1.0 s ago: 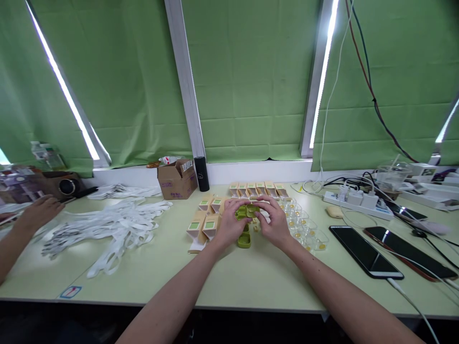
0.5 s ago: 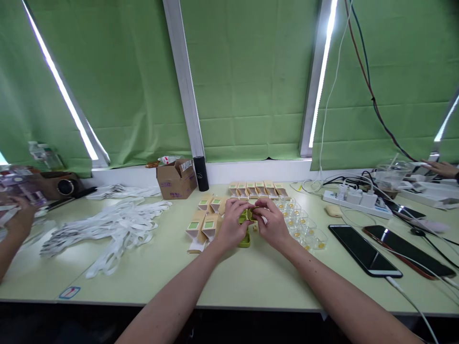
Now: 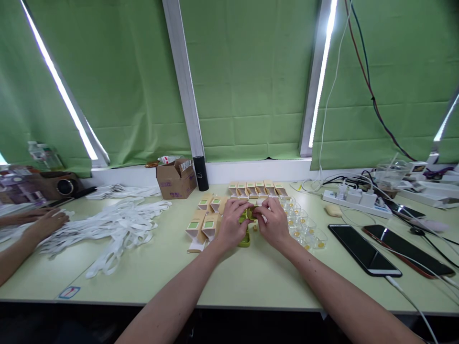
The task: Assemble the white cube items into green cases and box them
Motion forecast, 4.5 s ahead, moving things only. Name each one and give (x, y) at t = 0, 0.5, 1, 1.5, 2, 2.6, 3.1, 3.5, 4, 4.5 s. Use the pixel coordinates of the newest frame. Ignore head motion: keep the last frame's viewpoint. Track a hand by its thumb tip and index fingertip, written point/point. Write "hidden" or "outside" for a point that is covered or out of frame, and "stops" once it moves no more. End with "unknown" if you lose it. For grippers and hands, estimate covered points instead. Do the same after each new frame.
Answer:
small green case: (250, 212) (251, 210) (251, 208) (239, 200) (239, 199) (238, 197) (235, 198) (234, 193) (232, 217) (230, 241)
small green case: (243, 214) (244, 214) (243, 212) (232, 207) (231, 207) (229, 211) (230, 209) (231, 207) stops
left hand: (249, 218)/(254, 206) (246, 216)/(253, 205) (245, 216)/(251, 204) (237, 207)/(236, 194) (237, 205)/(236, 197) (238, 201)/(235, 203) (233, 197)/(233, 204) (239, 200)/(234, 206) (230, 241)/(228, 245) (230, 248)/(227, 254)
right hand: (259, 210)/(254, 216) (257, 210)/(254, 218) (257, 210)/(254, 217) (258, 212)/(254, 217) (256, 225)/(253, 229) (261, 215)/(257, 218) (256, 222)/(253, 224) stops

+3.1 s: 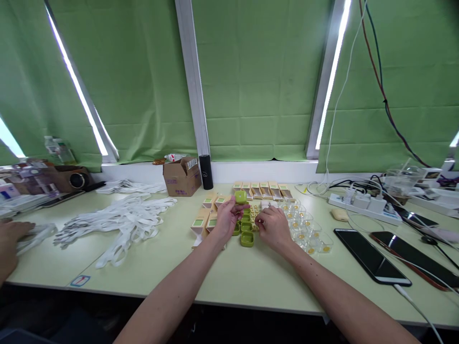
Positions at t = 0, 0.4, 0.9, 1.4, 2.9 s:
small green case: (240, 197) (240, 192) (237, 216) (234, 239) (233, 238)
left hand: (238, 196)/(238, 203) (245, 199)/(239, 205) (234, 239)/(232, 243) (233, 246)/(231, 252) (189, 193)/(191, 201)
right hand: (260, 222)/(257, 224) (260, 221)/(256, 224) (258, 221)/(256, 225) (259, 222)/(257, 226) (365, 260)/(381, 257)

